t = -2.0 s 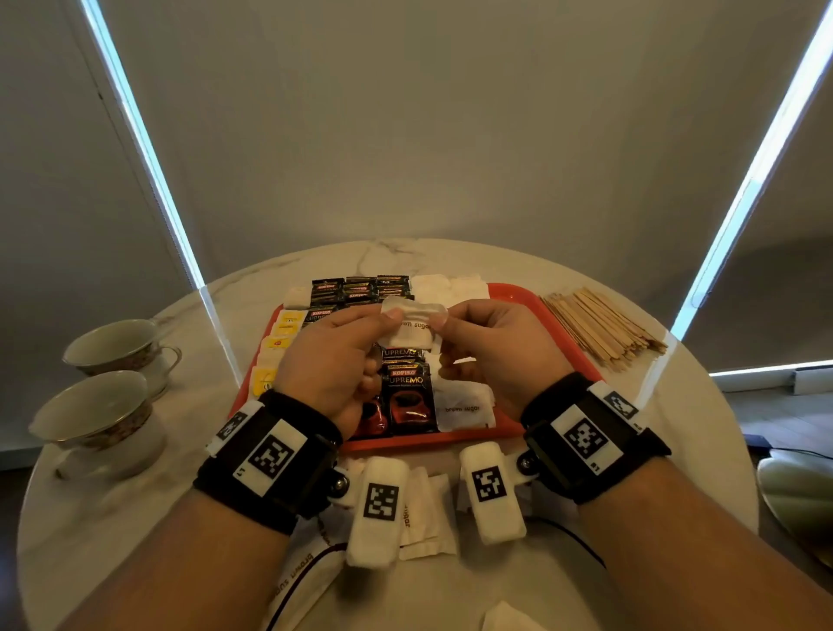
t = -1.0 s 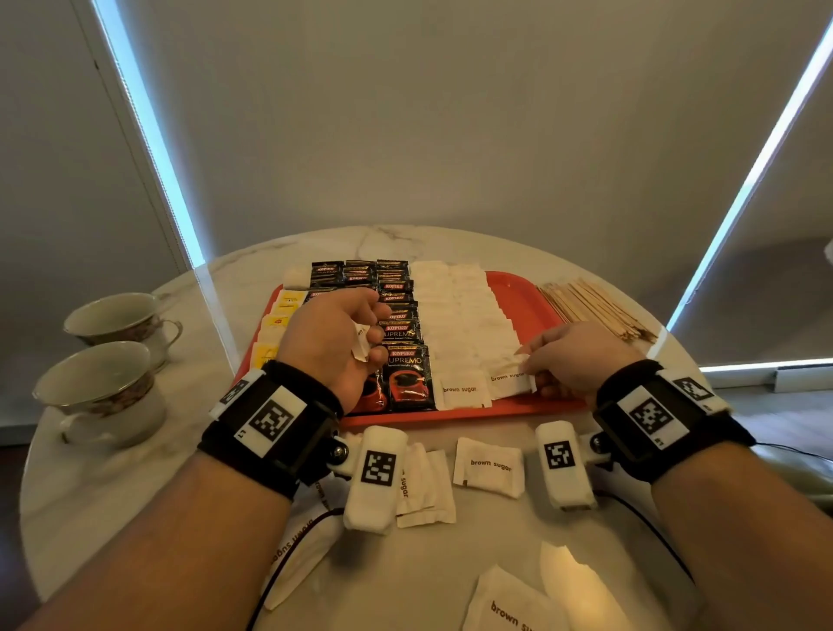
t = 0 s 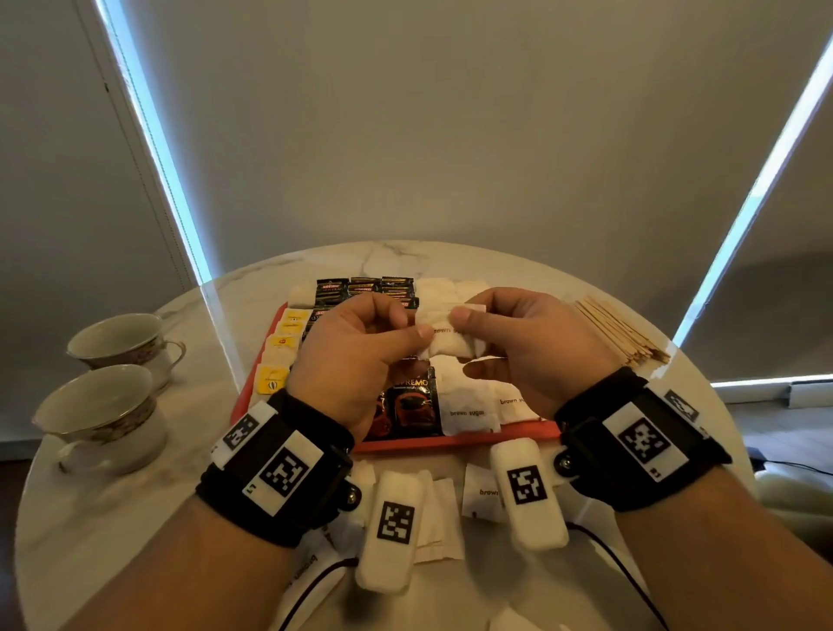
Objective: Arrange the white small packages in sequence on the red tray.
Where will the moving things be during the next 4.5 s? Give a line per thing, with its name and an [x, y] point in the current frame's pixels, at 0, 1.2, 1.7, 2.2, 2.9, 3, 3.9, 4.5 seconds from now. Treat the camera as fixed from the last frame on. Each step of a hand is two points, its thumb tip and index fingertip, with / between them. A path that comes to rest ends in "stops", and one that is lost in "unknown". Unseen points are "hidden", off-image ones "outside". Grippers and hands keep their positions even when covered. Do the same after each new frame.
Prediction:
white brown sugar packet: [446, 333] [522, 402] stops
bunch of white sugar packets: [437, 518] [437, 518] [437, 518] [437, 518] [437, 518] [437, 518] [417, 508] [379, 516]
white brown sugar packet: [515, 621] [515, 621] [515, 621] [515, 621] [515, 621] [515, 621] outside [434, 572]
white brown sugar packet: [312, 579] [312, 579] [312, 579] hidden hidden hidden outside [331, 629]
left hand: [427, 332]/[408, 326] [468, 367]/[470, 331] [489, 422]/[506, 404] [468, 432]/[522, 413] [459, 435]/[518, 413] [457, 434]/[518, 413] [280, 612]/[362, 478] [369, 535]/[363, 503]
right hand: [452, 313]/[452, 320] [537, 391]/[529, 385] [526, 377]/[520, 388] [541, 323]/[538, 327] [526, 289]/[512, 310] [529, 283]/[520, 304] outside/[413, 505] [407, 549]/[386, 522]

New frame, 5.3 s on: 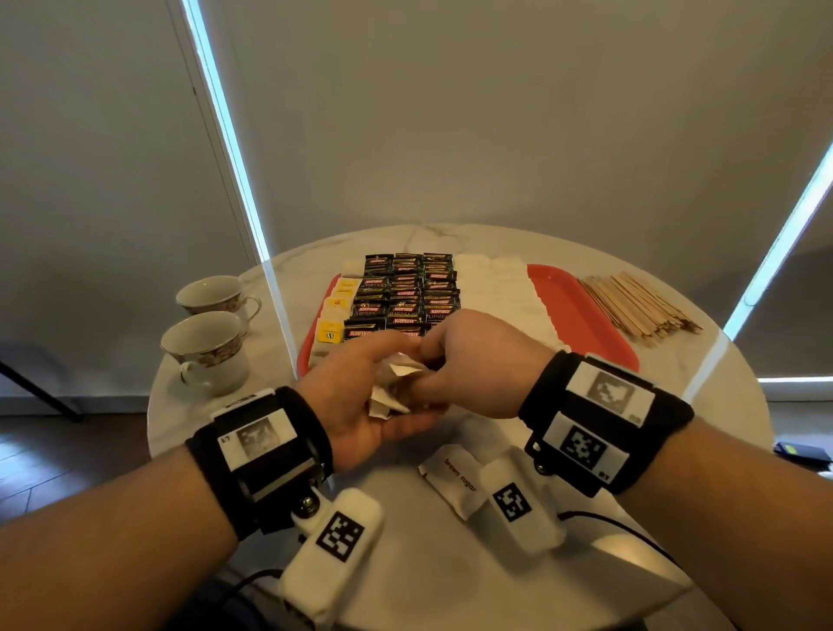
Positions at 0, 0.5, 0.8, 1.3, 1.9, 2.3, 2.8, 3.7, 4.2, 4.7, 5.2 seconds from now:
bunch of white sugar packets: [394, 385] [374, 365] [393, 368] [440, 317] [432, 267] [432, 277] [441, 283] [433, 303] [424, 295] [425, 294] [430, 289]
white brown sugar packet: [454, 477] [465, 487] [452, 480] [450, 292] hidden hidden hidden hidden hidden hidden hidden
white brown sugar packet: hidden hidden hidden hidden hidden hidden hidden [471, 268] [491, 322] stops
left hand: [416, 342]/[430, 354] [374, 360]/[387, 333] [400, 364]/[413, 341] [462, 314]/[459, 297] [447, 247]/[449, 247] [445, 254]/[449, 250] [451, 255]/[455, 254] [452, 276]/[449, 274] [436, 272]/[438, 270] [435, 268]/[437, 264] [445, 284]/[443, 259]
right hand: [398, 392]/[400, 384] [438, 476]/[437, 459] [445, 455]/[436, 447] [484, 267]/[479, 262] [533, 220]/[529, 254] [526, 208]/[524, 235] [515, 209]/[505, 225] [473, 282]/[475, 276] [498, 321]/[493, 319] [499, 294]/[490, 297] [452, 284]/[458, 302]

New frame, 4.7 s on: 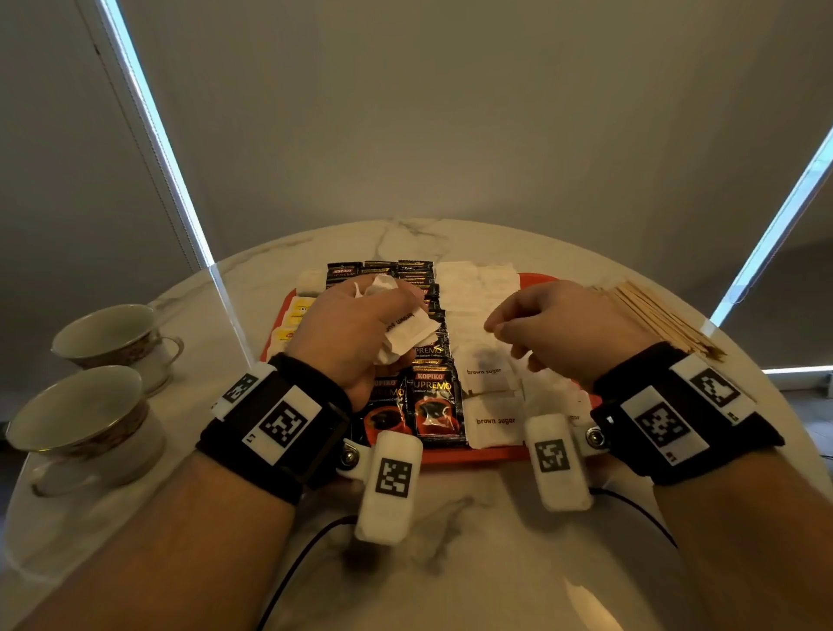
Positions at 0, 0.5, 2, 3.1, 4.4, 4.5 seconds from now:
bunch of white sugar packets: [404, 323] [410, 316] [419, 332] [413, 330] [401, 328] [401, 329]
white brown sugar packet: hidden [432, 340] [545, 362] hidden hidden hidden
left hand: [417, 295]/[420, 292] [430, 317]/[428, 284] [439, 313]/[435, 301] [430, 307]/[428, 296] [440, 293]/[438, 297] [433, 298]/[433, 302]
right hand: [498, 325]/[487, 329] [441, 321]/[448, 341] [565, 363]/[560, 361] [488, 353]/[480, 355] [453, 288]/[450, 295] [471, 280]/[460, 280]

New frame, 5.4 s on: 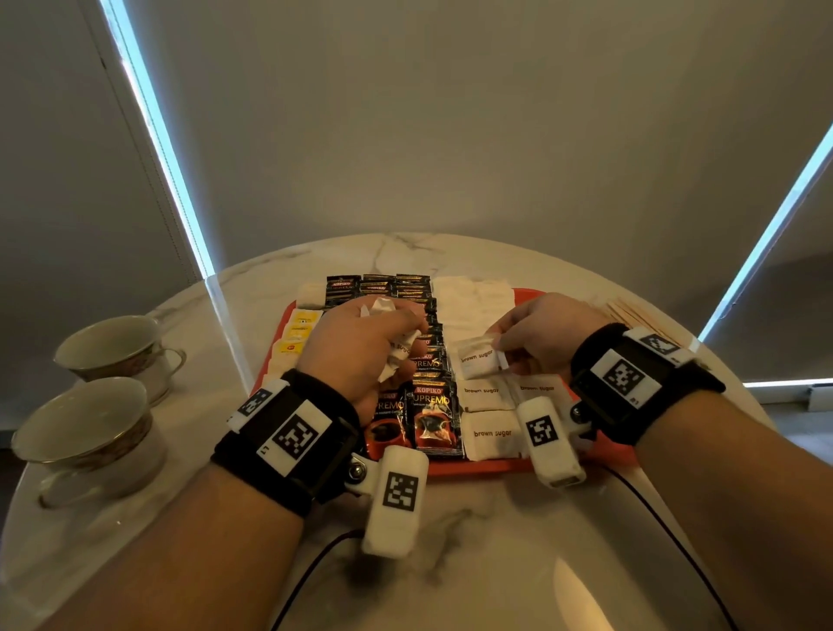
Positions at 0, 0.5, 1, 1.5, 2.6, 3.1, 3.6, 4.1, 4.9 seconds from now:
bunch of white sugar packets: [394, 341] [393, 337] [405, 340] [419, 361] [390, 320] [385, 316] [409, 337] [411, 338] [412, 345]
white brown sugar packet: hidden hidden hidden [449, 329] [457, 330] [465, 302] [526, 354] stops
left hand: [416, 314]/[421, 315] [416, 311]/[419, 309] [398, 336]/[424, 315] [428, 336]/[437, 309] [441, 305]/[443, 328] [435, 296]/[434, 315] [426, 304]/[425, 313] [426, 303]/[425, 312] [401, 332]/[413, 311]
right hand: [498, 348]/[492, 345] [501, 350]/[491, 345] [484, 342]/[480, 349] [449, 305]/[451, 309] [463, 293]/[454, 301] [486, 303]/[484, 301] [547, 358]/[551, 357] [537, 336]/[534, 340] [573, 304]/[566, 312]

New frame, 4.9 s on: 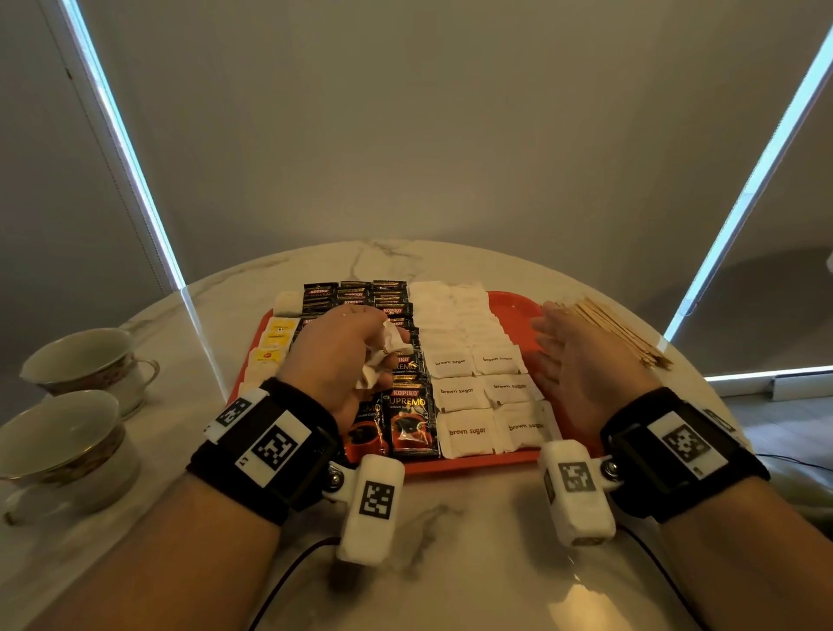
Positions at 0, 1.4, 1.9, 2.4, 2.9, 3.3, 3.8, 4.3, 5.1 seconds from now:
bunch of white sugar packets: [387, 349] hidden hidden [360, 353] [358, 354] [368, 337] [382, 354] hidden hidden
white brown sugar packet: hidden [424, 335] [419, 306] [445, 329] [440, 337] stops
white brown sugar packet: hidden hidden hidden hidden hidden hidden [395, 320] [407, 312] [415, 330]
left hand: [375, 336]/[387, 315] [420, 314]/[421, 329] [389, 300]/[397, 305] [378, 325]/[374, 304] [372, 311]/[372, 309] [361, 344]/[361, 304] [385, 353]/[403, 295] [415, 327]/[407, 318] [389, 299]/[400, 317]
right hand: [540, 305]/[536, 313] [419, 301]/[416, 326] [443, 302]/[440, 300] [461, 320]/[460, 320] [452, 313]/[446, 316] [386, 312]/[398, 319] [409, 326]/[408, 330] [429, 316]/[429, 308] [430, 328]/[426, 320]

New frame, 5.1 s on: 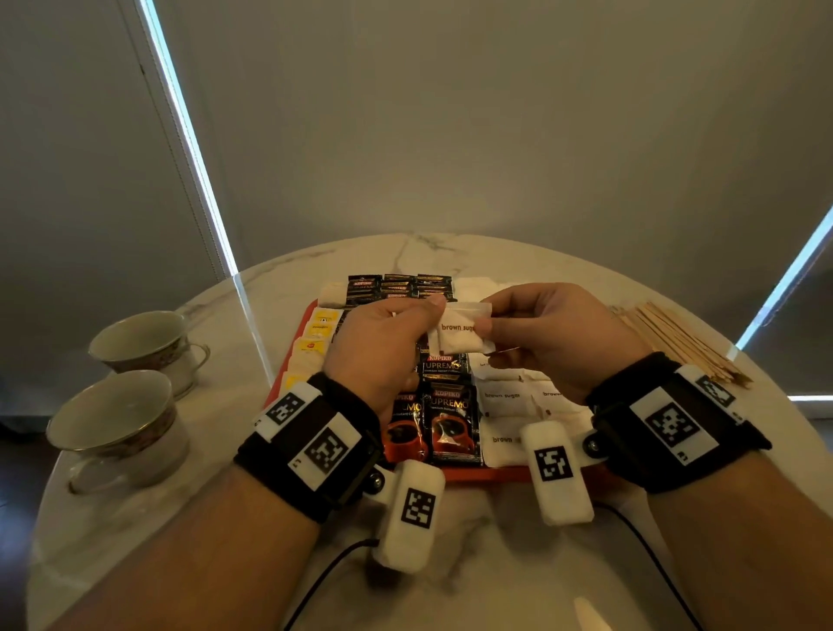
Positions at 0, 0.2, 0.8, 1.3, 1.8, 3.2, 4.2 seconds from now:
white brown sugar packet: [462, 328] [520, 299] [540, 333] stops
white brown sugar packet: hidden hidden hidden hidden [417, 333] [487, 339] [507, 442]
left hand: [436, 295]/[447, 314] [417, 288]/[435, 310] [416, 295]/[424, 310] [421, 297]/[424, 308] [415, 339]/[444, 307] [453, 341]/[472, 300] [500, 450]/[520, 417]
right hand: [478, 327]/[474, 319] [534, 306]/[536, 295] [552, 330]/[559, 339] [556, 295]/[559, 305] [567, 278]/[560, 289] [512, 330]/[503, 327] [528, 433]/[513, 430]

